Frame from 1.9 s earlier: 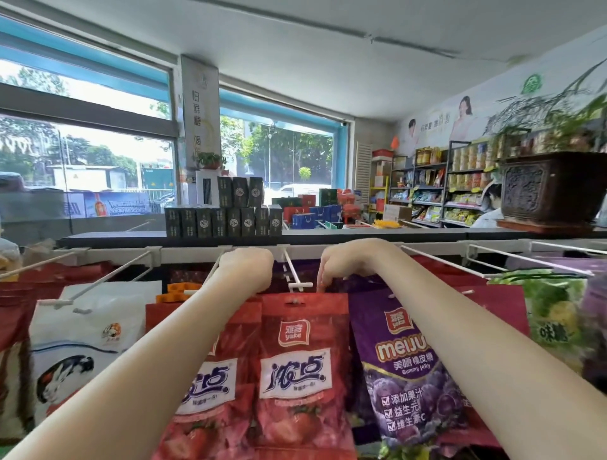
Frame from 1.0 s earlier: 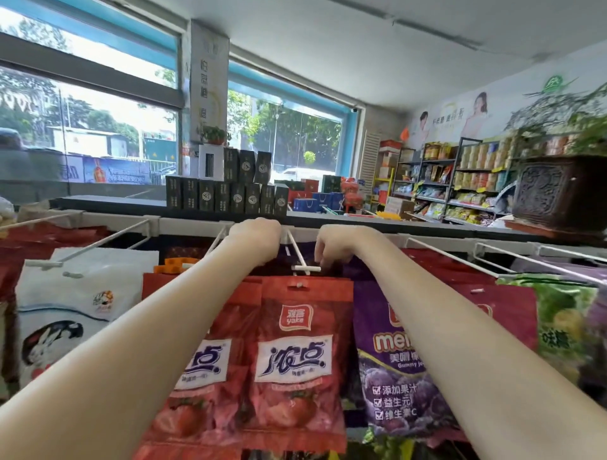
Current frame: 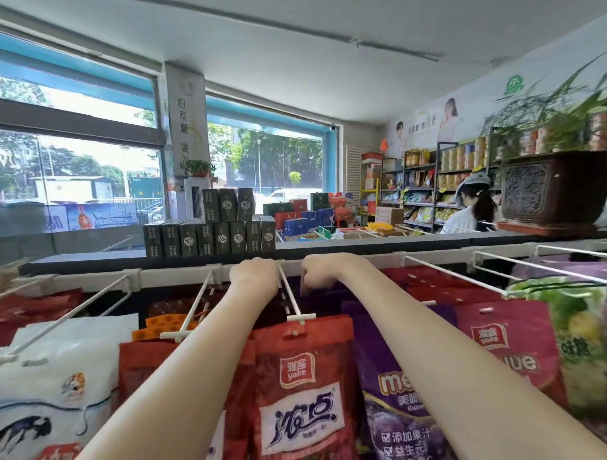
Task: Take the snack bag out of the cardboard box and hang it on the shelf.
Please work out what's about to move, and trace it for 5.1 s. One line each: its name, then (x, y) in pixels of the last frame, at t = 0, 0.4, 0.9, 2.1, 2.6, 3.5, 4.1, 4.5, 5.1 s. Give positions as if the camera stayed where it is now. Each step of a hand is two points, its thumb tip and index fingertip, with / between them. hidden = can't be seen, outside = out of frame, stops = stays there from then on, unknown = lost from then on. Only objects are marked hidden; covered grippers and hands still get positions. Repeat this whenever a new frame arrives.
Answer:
red strawberry candy bag: (303, 403) (303, 410) (301, 404) (306, 392) (304, 401) (307, 416) (314, 429) stops
red strawberry candy bag: (152, 379) (152, 379) (152, 379) (175, 433) (175, 438) (175, 438) (180, 442) (186, 437) (176, 447)
left hand: (261, 275)/(263, 270) (275, 297)/(278, 294) (252, 327)/(256, 322) outside outside outside outside outside (328, 457)/(330, 418)
right hand: (304, 291)/(303, 288) (316, 304)/(308, 305) (334, 323)/(327, 323) outside (341, 455)/(345, 453) (360, 458)/outside outside outside (391, 367)/(391, 404)

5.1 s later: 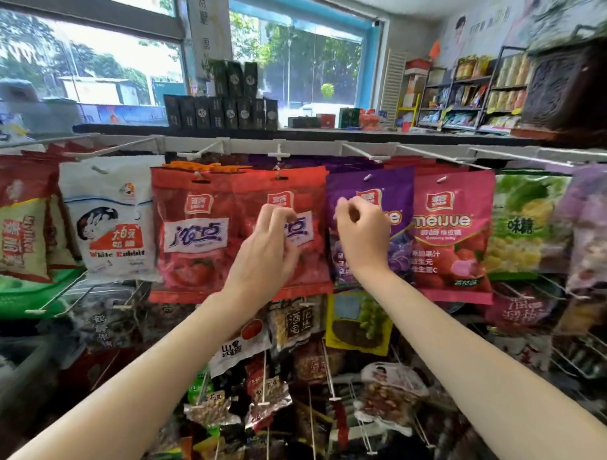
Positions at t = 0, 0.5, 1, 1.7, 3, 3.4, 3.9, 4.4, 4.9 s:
purple grape gummy bag: (391, 230) (365, 231) (366, 232) (362, 240) (369, 231) (365, 227) (365, 227) (383, 229) (410, 225)
left hand: (288, 240)/(293, 219) (334, 186)/(331, 164) (339, 151)/(338, 157) (336, 148)/(328, 150) (331, 209)/(341, 176) (320, 262)/(304, 218) (314, 261)/(312, 221) (397, 291)/(396, 245) (438, 189)/(435, 157)
right hand: (344, 197)/(340, 222) (381, 182)/(376, 181) (392, 158)/(380, 168) (378, 137)/(374, 152) (401, 195)/(396, 159) (359, 243)/(367, 189) (380, 285)/(351, 245) (481, 262)/(454, 231) (482, 207)/(466, 168)

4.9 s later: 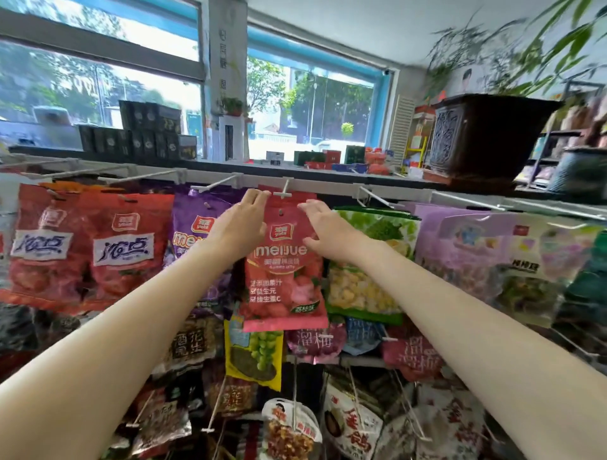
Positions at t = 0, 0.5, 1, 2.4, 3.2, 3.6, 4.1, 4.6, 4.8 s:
purple grape gummy bag: (194, 242) (194, 242) (194, 242) (194, 242) (201, 252) (205, 245) (206, 248) stops
left hand: (260, 219)/(266, 190) (250, 214)/(250, 210) (240, 206)/(259, 204) (273, 314)/(253, 290) (211, 284)/(235, 229) (235, 287)/(235, 216) (223, 306)/(225, 246) (170, 202)/(172, 185) (187, 208)/(195, 187)
right hand: (302, 239)/(298, 202) (302, 215)/(304, 220) (299, 214)/(302, 217) (303, 303)/(318, 281) (279, 281)/(248, 240) (262, 305)/(259, 231) (243, 270)/(247, 239) (245, 224)/(235, 196) (238, 209)/(237, 201)

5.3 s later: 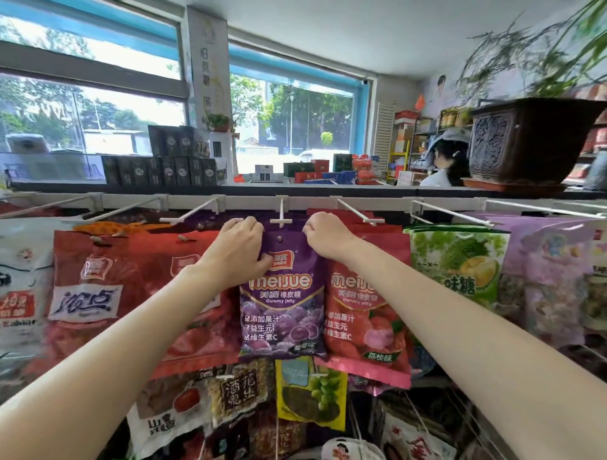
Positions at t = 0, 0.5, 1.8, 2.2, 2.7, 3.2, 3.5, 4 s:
purple grape gummy bag: (283, 294) (280, 292) (258, 293) stops
pink lychee gummy bag: (368, 305) (368, 305) (377, 297) (376, 298) (370, 295) stops
green durian candy bag: (457, 280) (457, 280) (457, 280) (457, 280) (456, 287) (437, 287) (439, 288) (451, 295)
left hand: (276, 248)/(260, 238) (266, 249)/(259, 227) (364, 342)/(344, 302) (368, 300)/(349, 269) (447, 261)/(452, 223) (453, 235)/(441, 222) (448, 232)/(441, 224) (447, 239)/(435, 225)
right hand: (310, 225)/(309, 238) (312, 222)/(307, 228) (429, 328)/(400, 304) (411, 316)/(387, 273) (511, 243)/(501, 237) (462, 239)/(447, 229) (464, 232)/(454, 237) (479, 233)/(462, 236)

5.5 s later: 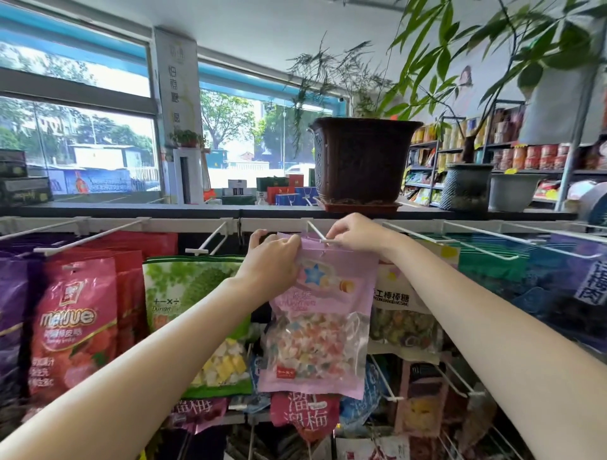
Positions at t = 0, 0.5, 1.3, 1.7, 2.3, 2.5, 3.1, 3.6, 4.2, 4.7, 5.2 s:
lilac star candy bag: (318, 321) (317, 316) (330, 322) (325, 317) (321, 324) (327, 319) (321, 322) (324, 321) (316, 320) stops
left hand: (291, 256)/(294, 250) (302, 261)/(298, 249) (318, 261)/(301, 252) (324, 254)/(307, 245) (316, 267)/(298, 250) (315, 268)/(299, 249) (292, 305)/(297, 265) (297, 310)/(298, 304) (284, 310)/(291, 308) (273, 315)/(285, 309) (269, 316)/(279, 316)
right hand: (332, 239)/(324, 246) (318, 247)/(318, 252) (327, 239)/(320, 241) (328, 236)/(325, 242) (319, 237)/(317, 244) (328, 236)/(331, 242) (364, 277)/(378, 266) (368, 307)/(360, 317) (359, 310)/(352, 315) stops

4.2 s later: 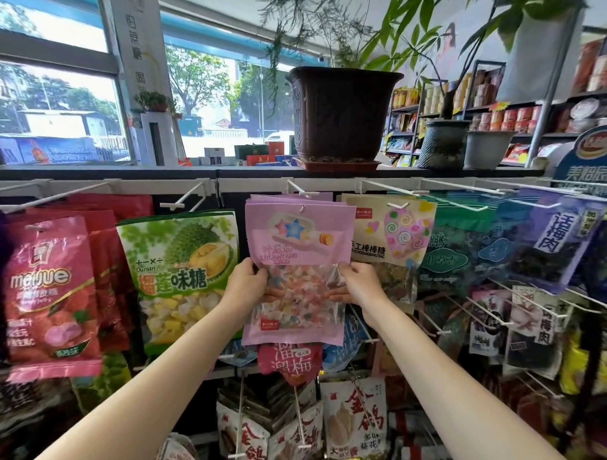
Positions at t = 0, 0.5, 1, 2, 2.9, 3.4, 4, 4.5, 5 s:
green durian candy bag: (182, 281) (182, 281) (182, 281) (182, 281) (168, 289) (196, 277) stops
cream lollipop bag: (391, 248) (391, 248) (391, 248) (391, 248) (391, 248) (398, 251) (404, 265) (382, 262) (392, 261)
left hand: (266, 265)/(273, 263) (256, 270)/(267, 264) (251, 271)/(262, 272) (207, 329)/(214, 319) (214, 265)/(221, 244) (392, 216)/(388, 178) (387, 198)/(380, 204) (392, 201)/(382, 206) (377, 202)/(365, 207)
right hand: (339, 263)/(332, 268) (337, 263)/(332, 269) (335, 265)/(333, 272) (287, 282)/(281, 281) (269, 237)/(263, 247) (433, 197)/(420, 189) (418, 189)/(418, 202) (404, 202)/(396, 209) (394, 198)/(389, 202)

